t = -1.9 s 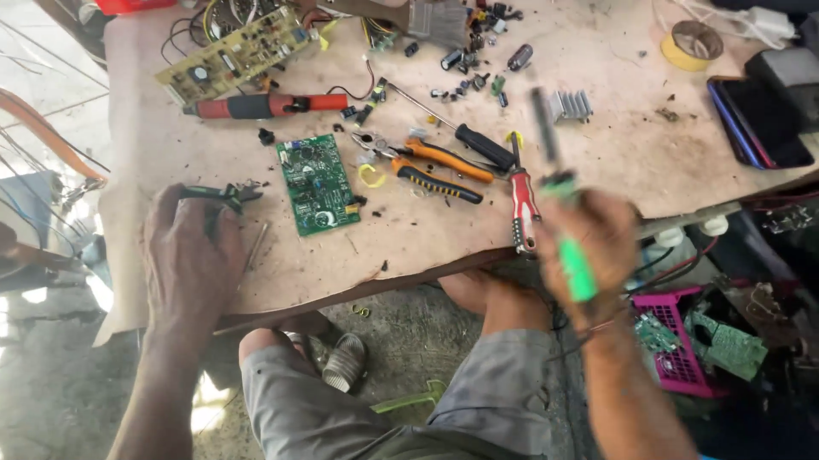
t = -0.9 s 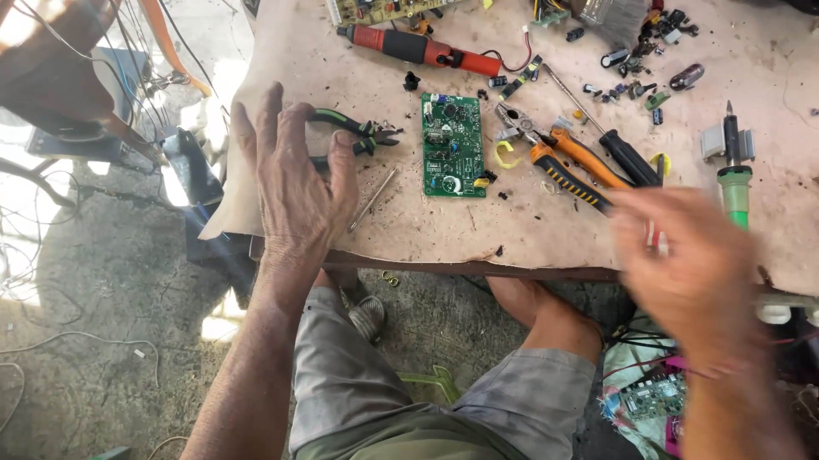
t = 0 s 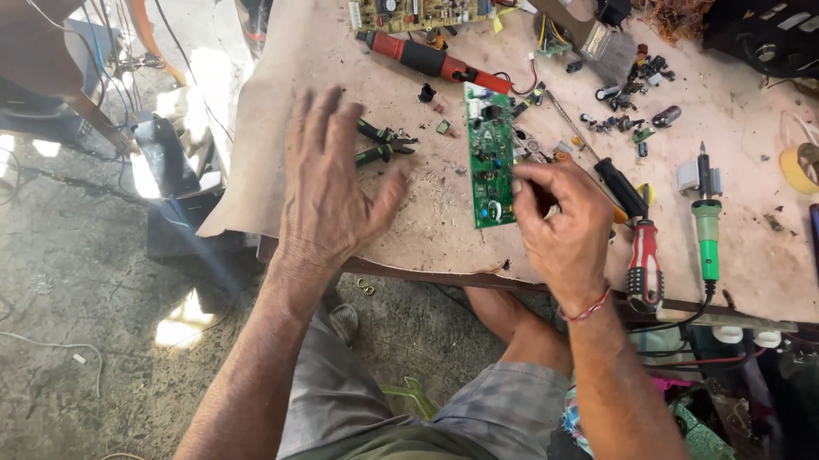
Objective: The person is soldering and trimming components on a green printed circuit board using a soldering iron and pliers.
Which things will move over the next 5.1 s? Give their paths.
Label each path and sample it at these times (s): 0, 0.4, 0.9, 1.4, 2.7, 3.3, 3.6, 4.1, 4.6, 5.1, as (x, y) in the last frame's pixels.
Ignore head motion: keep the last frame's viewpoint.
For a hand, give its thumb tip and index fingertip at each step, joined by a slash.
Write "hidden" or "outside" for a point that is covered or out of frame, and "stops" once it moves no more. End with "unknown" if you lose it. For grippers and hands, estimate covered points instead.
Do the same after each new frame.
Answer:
green printed circuit board: (491, 156) (520, 193) (508, 196) (506, 197) (497, 192) (497, 190) (488, 180) (485, 180) (499, 215) (509, 203)
left hand: (400, 161)/(362, 107) (508, 308)/(484, 138) (513, 283)/(460, 140) (512, 279)/(473, 146) (513, 281)/(477, 162) (511, 275)/(463, 138) (504, 257)/(449, 134) (502, 259)/(466, 140) (499, 295)/(495, 170) (495, 225)/(502, 194)
right hand: (521, 179)/(514, 175) (517, 222)/(515, 200) (513, 233)/(506, 217) (516, 233)/(506, 225) (519, 236)/(512, 227) (515, 234)/(513, 218) (515, 228)/(518, 203) (516, 230)/(519, 203) (526, 233)/(571, 171) (528, 232)/(561, 184)

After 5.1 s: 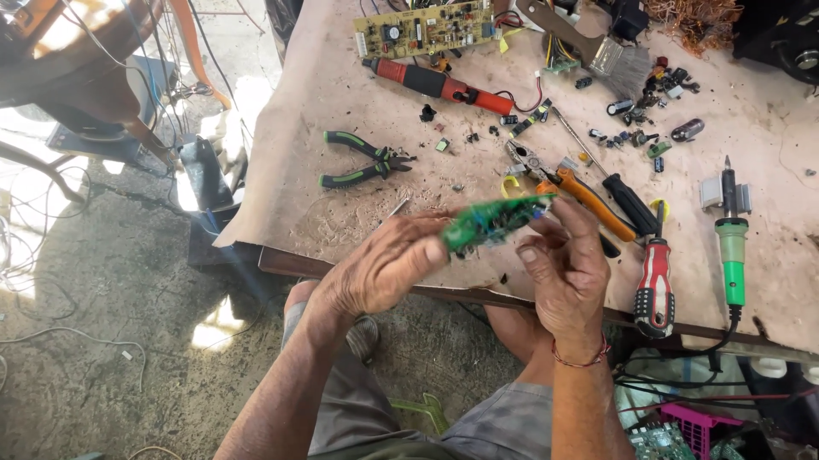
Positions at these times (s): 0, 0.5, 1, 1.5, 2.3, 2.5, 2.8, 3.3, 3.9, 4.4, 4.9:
green printed circuit board: (496, 220) (476, 206) (473, 206) (473, 207) (456, 215) (452, 216) (452, 216) (470, 213) (478, 229) (462, 230) (462, 223)
left hand: (455, 242)/(486, 211) (432, 190)/(446, 181) (434, 198)/(445, 185) (434, 198)/(442, 193) (422, 208)/(432, 169) (421, 199)/(427, 159) (418, 196)/(430, 159) (434, 203)/(446, 168) (492, 281)/(448, 177) (481, 264)/(432, 197) (483, 266)/(433, 207)
right hand: (524, 249)/(558, 201) (531, 246)/(552, 206) (533, 242)/(548, 205) (530, 249)/(545, 206) (501, 241)/(510, 198) (499, 239)/(507, 192) (500, 244)/(505, 200) (516, 246)/(533, 210) (518, 255)/(535, 256) (505, 260)/(514, 264) (511, 260)/(508, 264)

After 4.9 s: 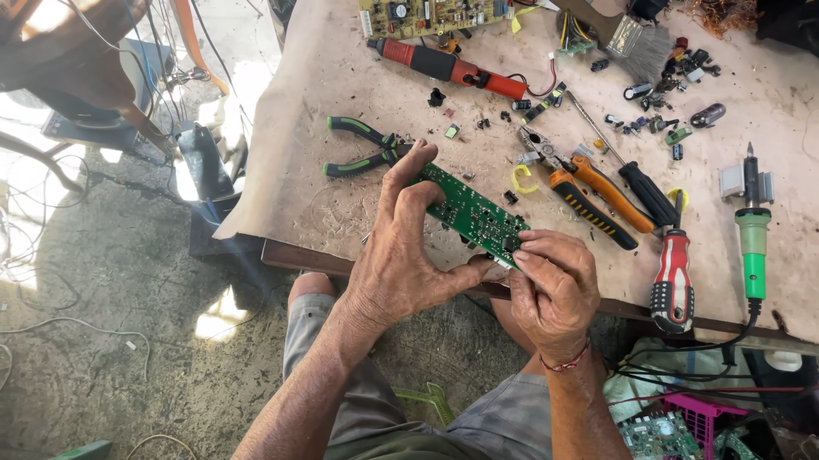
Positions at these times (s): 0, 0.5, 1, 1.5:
green printed circuit board: (471, 215) (493, 227) (489, 230) (459, 216)
left hand: (494, 260)/(440, 198) (500, 274)/(463, 164) (505, 270)/(459, 183) (472, 253)/(433, 174)
right hand: (521, 253)/(519, 257) (524, 261)/(524, 268) (528, 251)/(532, 258) (531, 318)/(545, 298)

